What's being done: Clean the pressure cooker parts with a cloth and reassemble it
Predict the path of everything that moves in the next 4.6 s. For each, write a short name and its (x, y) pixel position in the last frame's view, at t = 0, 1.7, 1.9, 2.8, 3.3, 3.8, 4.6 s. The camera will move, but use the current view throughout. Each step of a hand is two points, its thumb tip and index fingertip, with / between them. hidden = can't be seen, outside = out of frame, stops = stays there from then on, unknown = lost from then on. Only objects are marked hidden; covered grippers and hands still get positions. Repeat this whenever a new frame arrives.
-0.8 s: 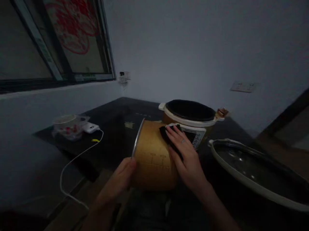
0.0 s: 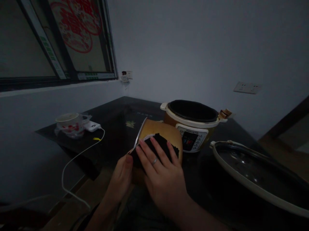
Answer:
gold inner pot: (156, 151) (158, 156) (157, 160) (156, 156) (151, 161) (151, 160) (153, 165)
black cloth with white trim: (154, 150) (156, 163) (166, 149) (162, 170) (163, 127) (170, 125) (155, 140)
left hand: (130, 153)/(138, 150) (132, 151)/(137, 159) (131, 150)/(138, 159) (132, 151)/(139, 157) (121, 158)/(130, 164) (122, 153)/(131, 148) (136, 148)/(143, 141)
right hand: (142, 169)/(136, 149) (147, 182)/(138, 162) (168, 163)/(156, 147) (157, 191)/(148, 172) (168, 133)/(160, 126) (174, 126)/(169, 130) (148, 158)/(140, 139)

